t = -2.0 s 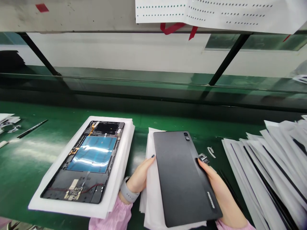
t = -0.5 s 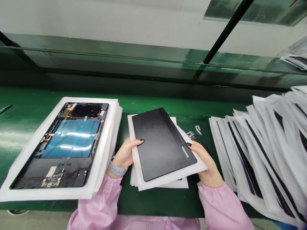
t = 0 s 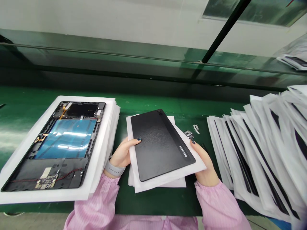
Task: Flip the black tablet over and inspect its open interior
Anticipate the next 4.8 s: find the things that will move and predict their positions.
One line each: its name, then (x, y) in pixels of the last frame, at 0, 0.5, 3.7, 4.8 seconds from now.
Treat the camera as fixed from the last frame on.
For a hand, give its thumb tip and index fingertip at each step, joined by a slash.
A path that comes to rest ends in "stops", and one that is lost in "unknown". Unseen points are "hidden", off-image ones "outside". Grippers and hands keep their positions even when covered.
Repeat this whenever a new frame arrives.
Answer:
black tablet housing: (160, 143) (160, 145) (161, 166) (153, 149)
white foam sheet: (163, 150) (160, 150) (162, 163) (149, 151)
left hand: (143, 140)/(144, 134) (142, 139)/(145, 138) (144, 167)/(147, 154) (130, 145)/(137, 142)
right hand: (187, 139)/(180, 140) (177, 145)/(172, 140) (188, 159)/(180, 145) (172, 153)/(172, 152)

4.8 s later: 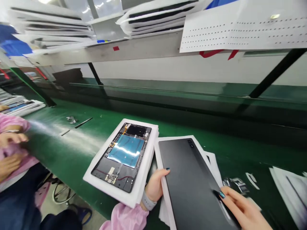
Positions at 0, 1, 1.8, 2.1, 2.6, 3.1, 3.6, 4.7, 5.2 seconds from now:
black tablet housing: (192, 185) (190, 179) (184, 177) (184, 177) (182, 176) (194, 192) (196, 192) (203, 193) (205, 192)
white foam sheet: (188, 185) (185, 182) (181, 181) (182, 182) (180, 181) (190, 190) (199, 193) (205, 192) (208, 190)
left hand: (170, 170)/(175, 170) (174, 167)/(180, 171) (172, 174)/(170, 174) (172, 174)/(171, 174) (170, 173)/(170, 172) (173, 173)/(175, 174) (174, 167)/(181, 175) (178, 172)/(182, 170) (184, 184)/(182, 165)
right hand: (217, 200)/(216, 199) (202, 213)/(184, 200) (207, 211)/(199, 211) (208, 211)/(197, 210) (207, 217)/(197, 203) (222, 191)/(219, 195) (224, 195)/(219, 169) (226, 190)/(217, 177) (229, 189)/(221, 179)

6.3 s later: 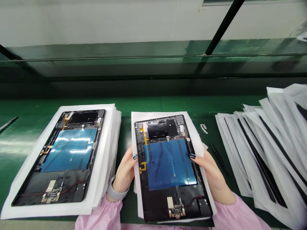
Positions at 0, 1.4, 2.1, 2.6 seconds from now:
black tablet housing: (170, 165) (171, 173) (169, 169) (171, 174)
white foam sheet: (170, 163) (173, 167) (169, 165) (171, 169)
left hand: (137, 153)/(141, 141) (134, 161)/(138, 151) (134, 156)/(138, 145) (133, 159)/(138, 148)
right hand: (189, 152)/(183, 141) (205, 180)/(185, 151) (193, 156)/(184, 146) (200, 168)/(187, 151)

